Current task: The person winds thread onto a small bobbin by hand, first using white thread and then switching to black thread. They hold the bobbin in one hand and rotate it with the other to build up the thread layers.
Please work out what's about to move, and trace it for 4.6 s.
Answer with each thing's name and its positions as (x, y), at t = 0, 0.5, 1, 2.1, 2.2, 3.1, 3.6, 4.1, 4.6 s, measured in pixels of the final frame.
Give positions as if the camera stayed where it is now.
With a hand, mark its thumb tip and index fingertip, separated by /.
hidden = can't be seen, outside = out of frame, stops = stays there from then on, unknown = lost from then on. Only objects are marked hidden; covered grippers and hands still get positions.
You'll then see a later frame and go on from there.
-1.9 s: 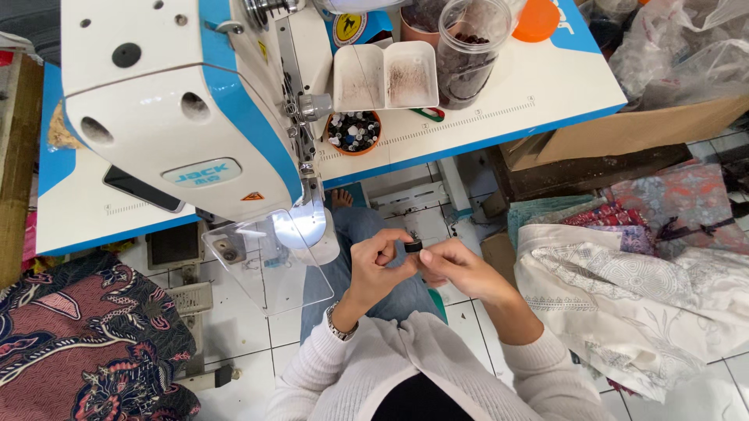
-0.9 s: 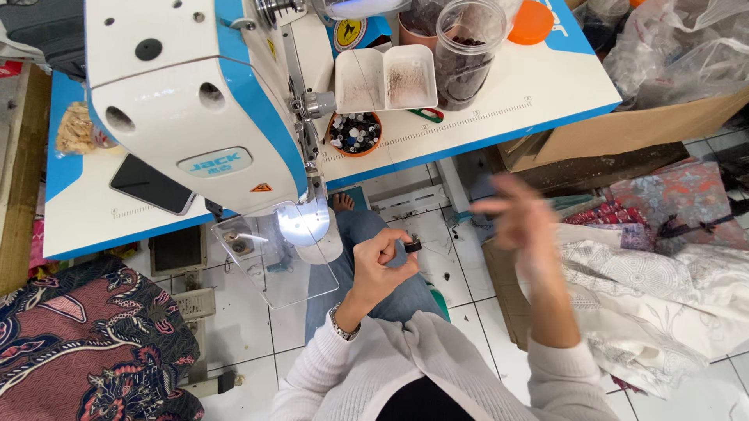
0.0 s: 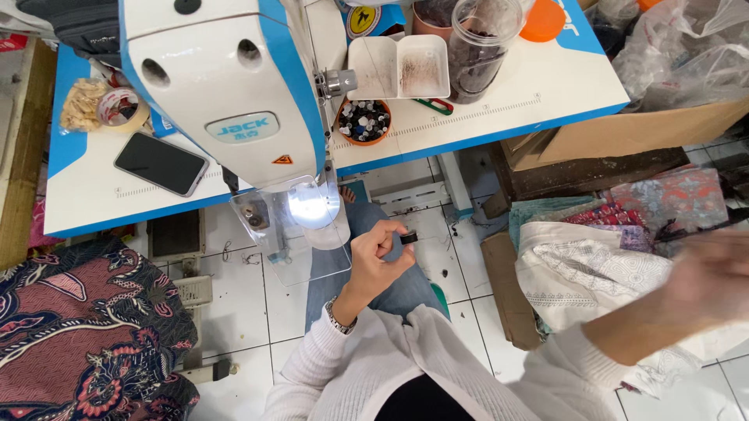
small bobbin with black thread: (408, 237) (413, 240) (423, 243) (416, 243) (415, 244) stops
left hand: (412, 245)/(403, 230) (414, 249)/(405, 234) (423, 253)/(417, 236) (416, 253)/(409, 236) (415, 254)/(408, 237) stops
right hand: (718, 239)/(680, 258) (497, 254)/(502, 275) (449, 261)/(446, 278) (493, 239)/(467, 232) (450, 252)/(444, 271) (645, 221)/(613, 195) (705, 231)/(669, 225) (688, 238)/(659, 257) (532, 246)/(530, 257)

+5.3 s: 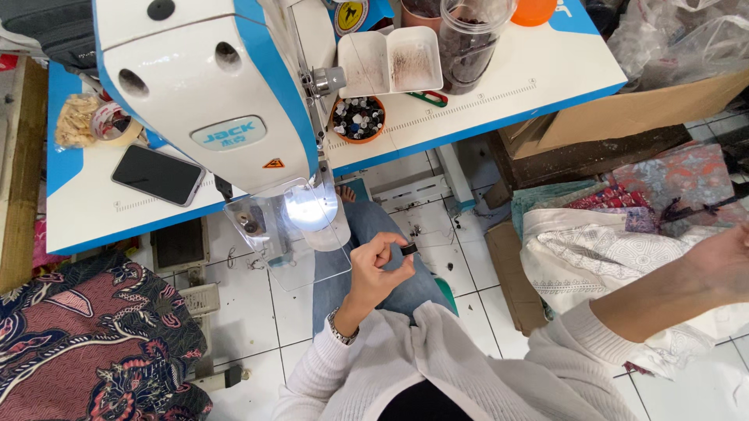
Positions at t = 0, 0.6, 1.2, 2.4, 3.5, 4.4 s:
small bobbin with black thread: (408, 249) (403, 255) (405, 259) (399, 257) (402, 261) (387, 264)
bundle of loose black thread: hidden (711, 219) (599, 194) (412, 287) (572, 192) (645, 222)
left hand: (410, 257)/(402, 243) (406, 261)/(397, 247) (404, 267)/(396, 253) (400, 267)/(392, 253) (402, 269)/(394, 255) (389, 272)/(380, 257)
right hand: (742, 220)/(697, 216) (701, 211)/(654, 218) (606, 221)/(585, 196) (442, 255)/(421, 277) (595, 225)/(558, 193) (668, 254)/(667, 243)

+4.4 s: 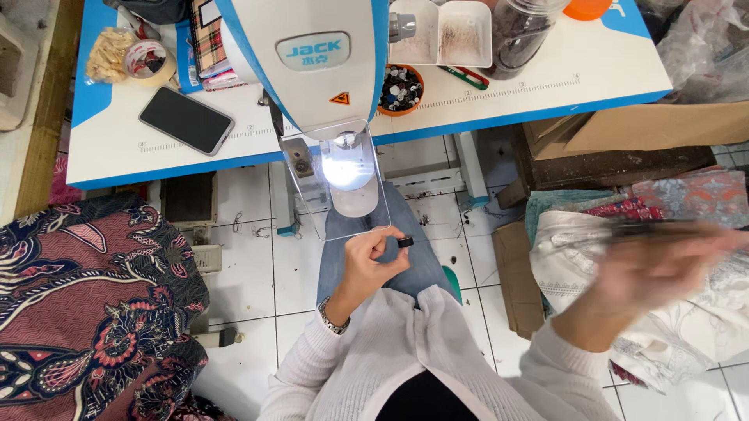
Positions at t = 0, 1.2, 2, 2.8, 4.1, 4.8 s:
bundle of loose black thread: (661, 230) (659, 236) (499, 207) (695, 233) (704, 227) (739, 237)
right hand: (679, 263)/(680, 252) (706, 264)/(690, 263) (544, 260)/(516, 226) outside/(726, 240) (743, 240)/(724, 203) outside/(734, 228)

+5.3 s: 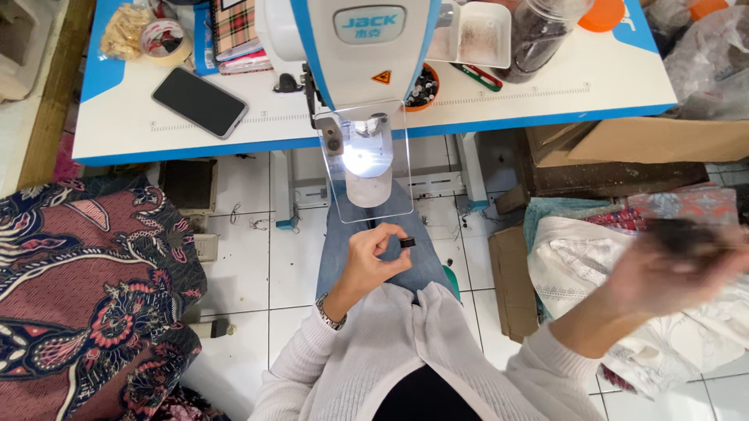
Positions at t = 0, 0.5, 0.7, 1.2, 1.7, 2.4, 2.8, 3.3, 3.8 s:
small bobbin with black thread: (407, 242) (412, 242) (415, 242) (408, 241) (409, 240) (413, 240) (419, 240) (426, 244) (427, 245)
bundle of loose black thread: (681, 237) (506, 252) (676, 212) outside (627, 248) (514, 264) (460, 271) (421, 291) (438, 258)
left hand: (407, 251)/(400, 236) (411, 250)/(406, 235) (414, 251)/(408, 235) (410, 250)/(403, 234) (410, 250)/(403, 234) (415, 249)/(408, 234) (418, 249)/(412, 233) (424, 253)/(418, 237) (423, 254)/(418, 238)
right hand: outside/(729, 247) (545, 241)/(547, 257) (697, 249)/(659, 206) outside/(704, 213) outside/(741, 267) outside/(738, 264) (502, 277)/(498, 282) (457, 269)/(452, 285) (474, 251)/(456, 251)

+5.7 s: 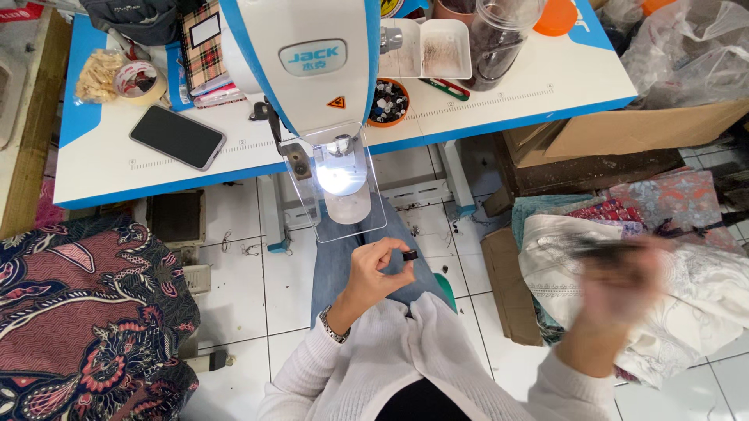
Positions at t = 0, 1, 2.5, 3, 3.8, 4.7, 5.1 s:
small bobbin with black thread: (410, 255) (407, 249) (401, 255) (390, 253) (391, 255) (386, 254) (375, 250)
bundle of loose black thread: (609, 251) (399, 296) (483, 215) (619, 212) (426, 282) (600, 198) (613, 225)
left hand: (411, 263)/(403, 248) (408, 259)/(402, 243) (401, 264)/(394, 250) (390, 262)/(381, 248) (392, 263)/(384, 250) (386, 262)/(379, 246) (377, 258)/(371, 244)
right hand: (646, 261)/(639, 266) (420, 276)/(425, 297) (525, 245)/(493, 220) (627, 245)/(622, 203) (471, 269)/(479, 288) (591, 224)/(580, 192) (615, 245)/(618, 251)

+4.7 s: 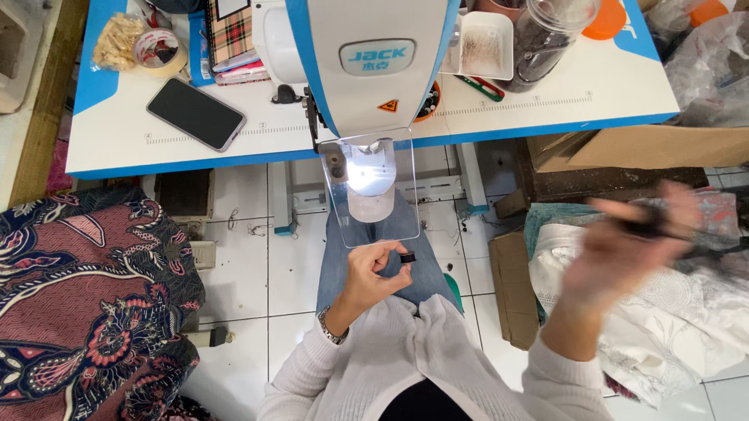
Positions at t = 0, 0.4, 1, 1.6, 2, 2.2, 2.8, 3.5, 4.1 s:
small bobbin with black thread: (407, 257) (395, 252) (394, 249) (395, 249) stops
bundle of loose black thread: (646, 221) (651, 248) (685, 235) (546, 254) (466, 264) (481, 259) (535, 236) (603, 207) (497, 210)
left hand: (407, 266)/(401, 248) (396, 260)/(391, 246) (395, 255)/(389, 242) (398, 257)/(391, 244) stops
right hand: (635, 248)/(622, 211) (652, 270)/(654, 276) (682, 252)/(686, 254) (685, 243)/(688, 233) (505, 252)/(496, 259) outside (747, 243)/(729, 226) (608, 242)/(587, 221) (530, 243)/(508, 221)

